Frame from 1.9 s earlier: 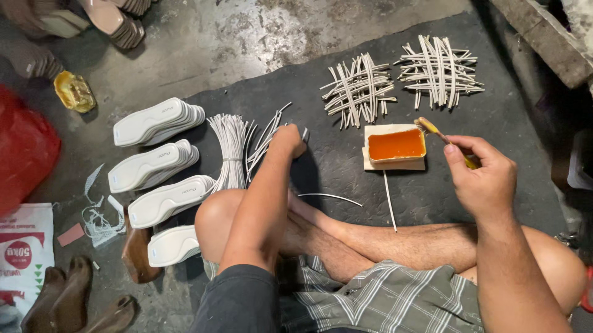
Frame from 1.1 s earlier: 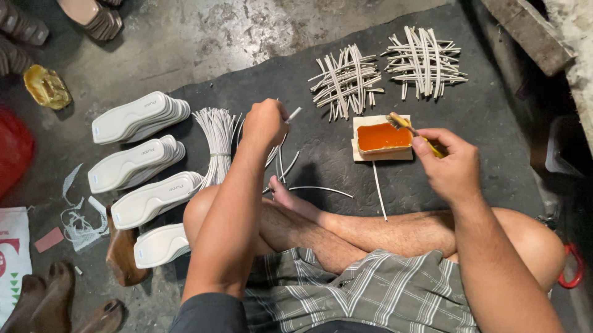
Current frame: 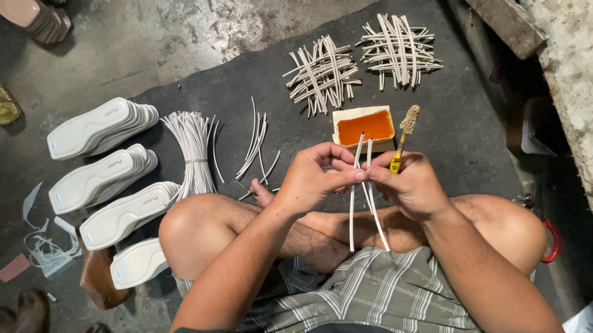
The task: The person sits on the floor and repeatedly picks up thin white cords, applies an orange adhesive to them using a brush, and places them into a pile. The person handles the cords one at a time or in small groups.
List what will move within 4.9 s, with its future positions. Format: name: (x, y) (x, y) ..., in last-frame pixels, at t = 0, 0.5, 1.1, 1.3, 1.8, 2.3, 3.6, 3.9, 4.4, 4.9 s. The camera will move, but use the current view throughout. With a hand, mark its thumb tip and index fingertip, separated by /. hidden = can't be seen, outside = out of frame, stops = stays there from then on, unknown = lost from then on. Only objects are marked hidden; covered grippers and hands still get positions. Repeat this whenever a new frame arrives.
yellow toothbrush: (401, 143) (400, 145) (394, 147) (391, 152) (387, 156) (396, 151) (373, 150) (371, 167) (366, 155) (372, 160)
small bunch of white cords: (362, 190) (361, 190) (368, 198) (362, 201) (357, 198) (343, 206) (328, 202) (339, 173) (327, 132) (319, 168)
left hand: (360, 174)/(353, 164) (360, 176)/(354, 166) (365, 187)/(353, 167) (355, 168)/(352, 158) (350, 165)/(339, 156) (355, 175)/(340, 164) (338, 165)/(319, 155) (328, 138)/(307, 138) (330, 137)/(320, 132) (349, 180)/(355, 172)
right hand: (372, 170)/(368, 169) (372, 170)/(368, 170) (369, 174)/(367, 175) (363, 179)/(363, 177) (361, 178)/(359, 174) (368, 172)/(366, 164) (387, 157)/(386, 147) (356, 178)/(349, 176) (351, 174)/(345, 180) (367, 177)/(366, 180)

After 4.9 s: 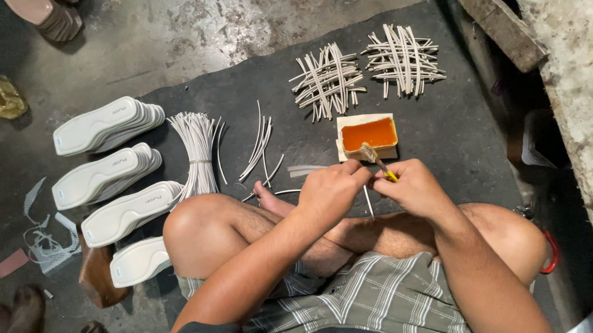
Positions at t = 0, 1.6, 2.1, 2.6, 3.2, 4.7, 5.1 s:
yellow toothbrush: (381, 165) (404, 172) hidden hidden (362, 68) (454, 136) (460, 148)
small bunch of white cords: (329, 170) (374, 189) (364, 191) (354, 193) (355, 76) hidden hidden
small bunch of white cords: hidden hidden hidden hidden (263, 150) (395, 170) (391, 200)
left hand: (359, 183)/(366, 175) (377, 164)/(374, 160) unknown
right hand: (375, 181)/(374, 185) (376, 171)/(376, 163) unknown

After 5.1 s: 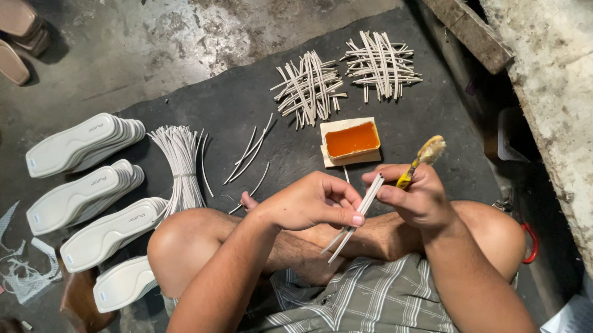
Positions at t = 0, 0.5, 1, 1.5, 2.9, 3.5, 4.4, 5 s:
yellow toothbrush: (415, 165) (414, 157) (416, 154) (378, 159) (376, 159) (379, 138) (366, 151) (373, 145)
small bunch of white cords: (357, 216) (343, 210) (343, 208) (328, 210) (327, 142) (336, 164) (320, 195) (322, 192)
left hand: (359, 221)/(361, 216) (362, 188)/(361, 181) (360, 186)/(358, 178) (344, 174)/(343, 168) (335, 162)/(332, 164) (335, 169)/(333, 157) (333, 163)/(332, 157) (337, 163)/(338, 158)
right hand: (383, 192)/(374, 178) (379, 179)/(375, 172) (380, 176)/(376, 168) (387, 163)/(386, 152) (358, 175)/(356, 178) (376, 150)/(384, 140) (373, 157)/(373, 147) (380, 151)/(380, 142)

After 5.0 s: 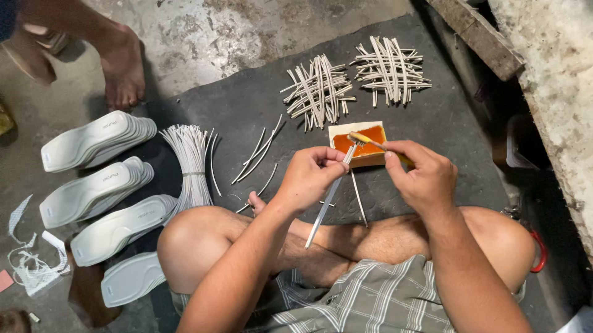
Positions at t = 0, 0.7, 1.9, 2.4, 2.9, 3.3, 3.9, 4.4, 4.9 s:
yellow toothbrush: (383, 147) (429, 135) hidden (391, 163) (431, 155) (434, 157) (423, 161) (416, 164) (398, 162)
small bunch of white cords: (331, 192) (325, 84) hidden hidden hidden hidden hidden hidden hidden
small bunch of white cords: hidden hidden hidden (369, 165) (389, 183) (387, 189) (364, 214) (364, 221) (342, 208)
left hand: (346, 165)/(348, 160) (332, 84)/(334, 82) unknown
right hand: (390, 154)/(390, 144) (432, 142)/(433, 134) unknown

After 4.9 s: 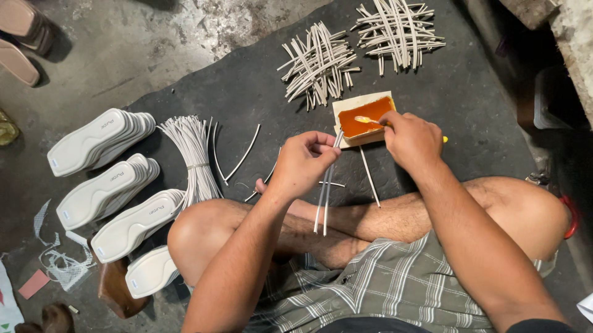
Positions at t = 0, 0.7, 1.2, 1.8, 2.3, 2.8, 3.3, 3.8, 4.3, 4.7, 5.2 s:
yellow toothbrush: (389, 126) (375, 138) (376, 145) (357, 154) (376, 134) (370, 136) (367, 135) (377, 125) (419, 106) (416, 103) (405, 113)
small bunch of white cords: (327, 182) (322, 195) (321, 191) (322, 135) (333, 118) (326, 184) (320, 181) (321, 179) (316, 53) (319, 61) hidden
left hand: (336, 152)/(334, 145) (335, 158)/(338, 152) (334, 154)/(334, 149) (306, 111)/(300, 110) (347, 157)/(345, 148) (348, 162)/(345, 155) (337, 147)/(336, 142) (339, 148)/(337, 141) (323, 52)/(325, 49) (298, 72)/(296, 64) (263, 145)/(259, 140)
right hand: (389, 126)/(386, 117) (382, 146)/(379, 134) (387, 147)/(383, 136) (342, 172)/(337, 180) (359, 155)/(360, 166) (362, 152)/(362, 150) (377, 142)/(376, 129) (384, 133)/(385, 122) (420, 111)/(424, 102) (418, 110)/(420, 100) (408, 120)/(412, 111)

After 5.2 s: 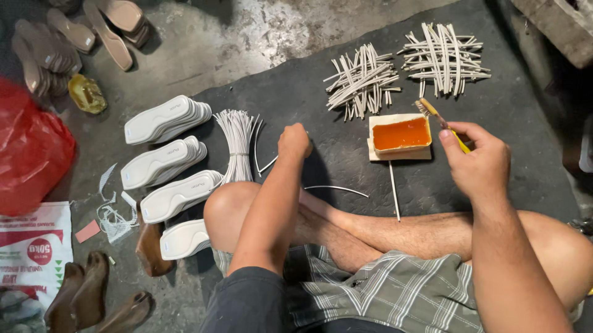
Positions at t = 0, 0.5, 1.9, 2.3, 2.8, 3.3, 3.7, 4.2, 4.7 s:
yellow toothbrush: (444, 125) (427, 126) (449, 136) (448, 135) (440, 135) (427, 132) (422, 141) (416, 139) (410, 150)
small bunch of white cords: (278, 159) (291, 135) (374, 188) (375, 194) (374, 193) (358, 179) (356, 177) (352, 173) (371, 164)
left hand: (302, 140)/(300, 136) (309, 117)/(308, 115) (393, 169)/(395, 160) (389, 167)/(392, 158) (389, 166)/(390, 158) (376, 150)/(375, 145) (376, 147)/(376, 143) (373, 141)/(373, 138) (371, 130)/(371, 127)
right hand: (446, 131)/(451, 124) (426, 135)/(430, 127) (411, 161)/(409, 157) (414, 155)/(407, 152) (413, 149)/(412, 142) (427, 136)/(428, 129) (424, 145)/(424, 135) (420, 143)/(420, 131) (392, 158)/(387, 157)

